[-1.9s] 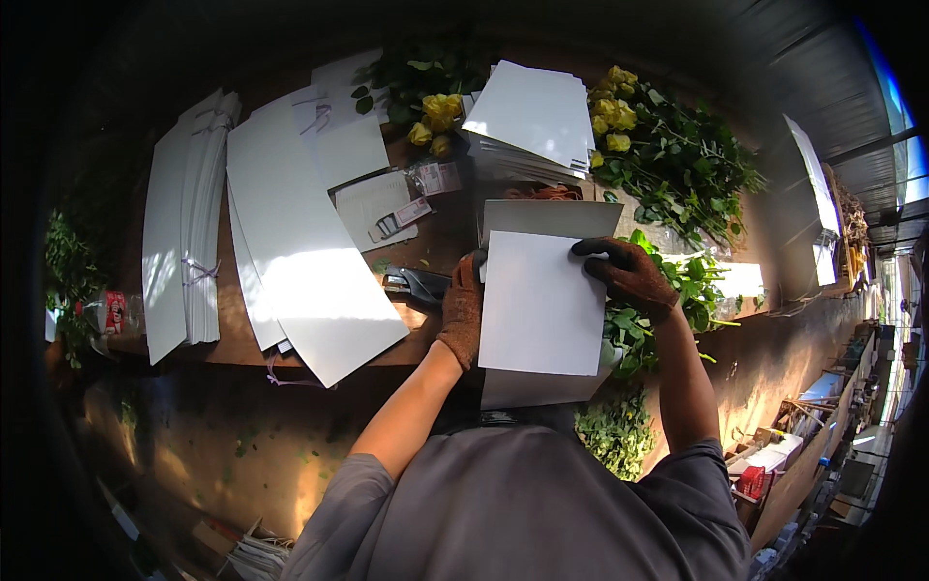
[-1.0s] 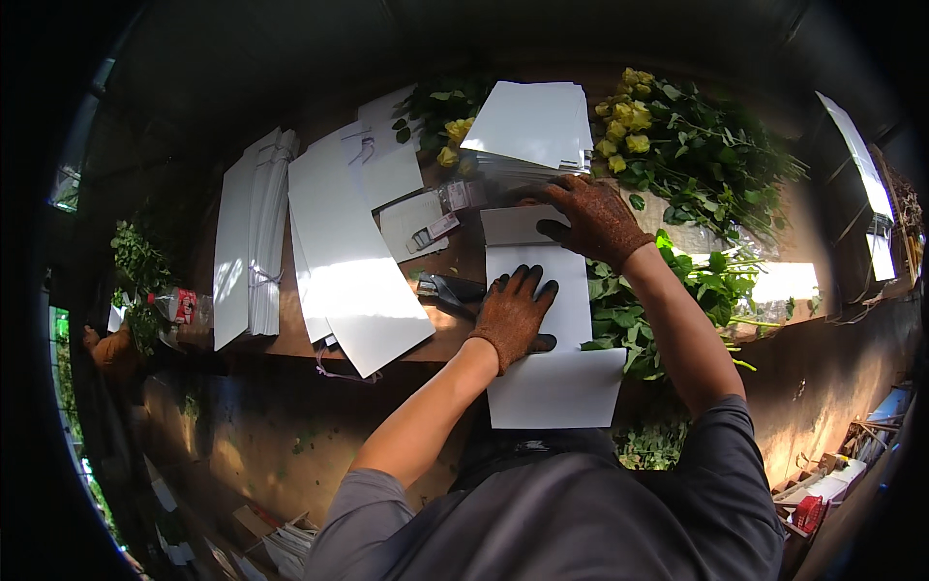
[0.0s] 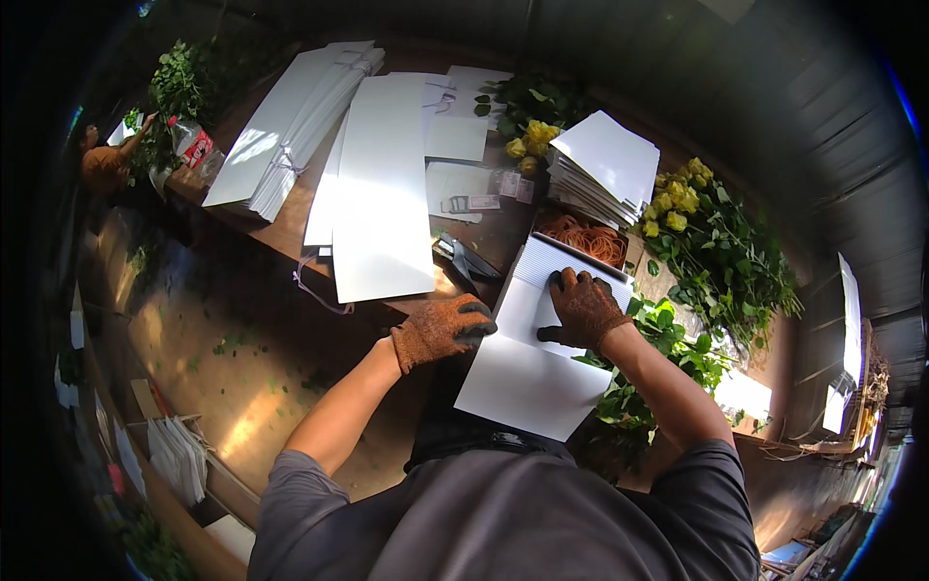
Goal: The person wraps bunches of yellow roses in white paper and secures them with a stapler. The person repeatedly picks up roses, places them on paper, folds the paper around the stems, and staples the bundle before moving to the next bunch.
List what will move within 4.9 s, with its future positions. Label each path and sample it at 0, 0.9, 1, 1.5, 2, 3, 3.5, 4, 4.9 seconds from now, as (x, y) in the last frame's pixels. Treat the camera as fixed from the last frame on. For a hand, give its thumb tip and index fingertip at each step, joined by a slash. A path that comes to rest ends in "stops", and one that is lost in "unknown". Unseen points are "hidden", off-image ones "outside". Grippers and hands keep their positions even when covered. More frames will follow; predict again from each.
white corrugated cardboard wrapper: (543, 346) (561, 314) stops
black and silver stapler: (466, 259) (466, 259) (466, 259) (466, 259) (464, 266) (493, 250) (509, 249) (460, 285) (441, 325)
left hand: (470, 339)/(486, 312) (515, 298)/(508, 268) (512, 301)/(511, 270) (421, 280)/(441, 243) (436, 267)/(468, 243) (472, 269)/(492, 245) (491, 264)/(487, 250) (416, 302)/(460, 271) (514, 250)/(519, 244)
right hand: (542, 332)/(562, 289) (564, 275)/(567, 260) (564, 267)/(568, 246) (566, 297)/(569, 264) (560, 294)/(565, 262) (556, 282)/(562, 258) (550, 279)/(558, 256) (423, 289)/(437, 284) (451, 330)/(450, 319)

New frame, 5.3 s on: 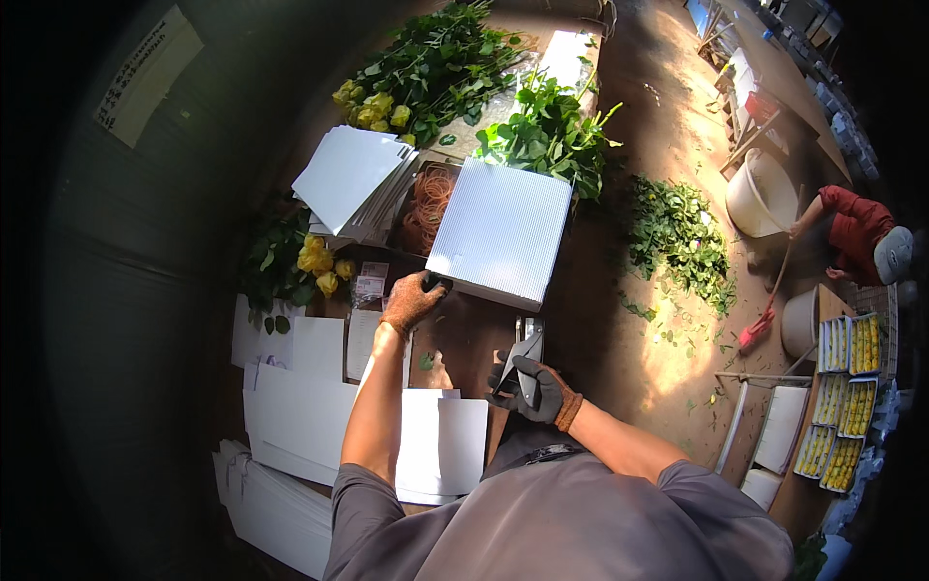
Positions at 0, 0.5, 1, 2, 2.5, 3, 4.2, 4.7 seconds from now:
black and silver stapler: (521, 359) (431, 323) (452, 338) (501, 163) (457, 242) (455, 344) hidden hidden
orange rubber band: hidden hidden hidden hidden hidden (438, 190) (605, 143) (604, 142)
left hand: (446, 288)/(433, 276) (383, 377)/(381, 358) (401, 370)/(383, 348) (528, 236)/(487, 219) (471, 214)/(429, 216) (479, 337)/(432, 352) (603, 138)/(577, 128) (578, 123)/(537, 79)
right hand: (516, 361)/(501, 358) (427, 310)/(410, 321) (448, 353)/(438, 362) (516, 163)/(508, 149) (455, 171)/(460, 185) (441, 187)/(440, 193) (625, 148)/(614, 157) (612, 144)/(605, 156)

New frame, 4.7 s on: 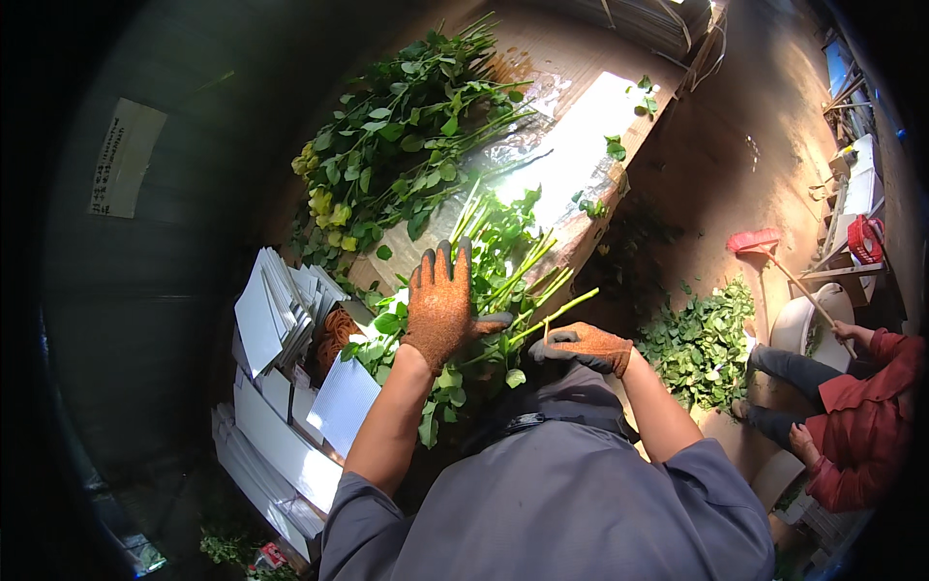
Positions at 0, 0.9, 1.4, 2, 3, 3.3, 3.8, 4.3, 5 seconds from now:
bunch of leafy roses: (459, 315) (471, 318) (461, 324) (427, 324) (409, 332) (419, 326) stops
orange rubber band: (546, 334) (524, 294) (506, 301) (469, 257) (451, 267) (477, 289) (441, 250) (453, 262) (450, 253)
left hand: (499, 321)/(459, 243) (495, 287)/(491, 286) (494, 297)/(470, 301) (494, 296)/(455, 239) (467, 289)/(429, 259) (474, 284)/(444, 265) (468, 294)/(441, 268) (464, 282)/(436, 260) (469, 279)/(442, 265)
right hand: (548, 348)/(539, 351) (517, 281)/(533, 293) (511, 299)/(501, 298) (460, 254)/(459, 262) (475, 285)/(458, 282) (500, 344)/(475, 325) (426, 234)/(418, 235) (491, 274)/(477, 274) (442, 243)/(462, 256)

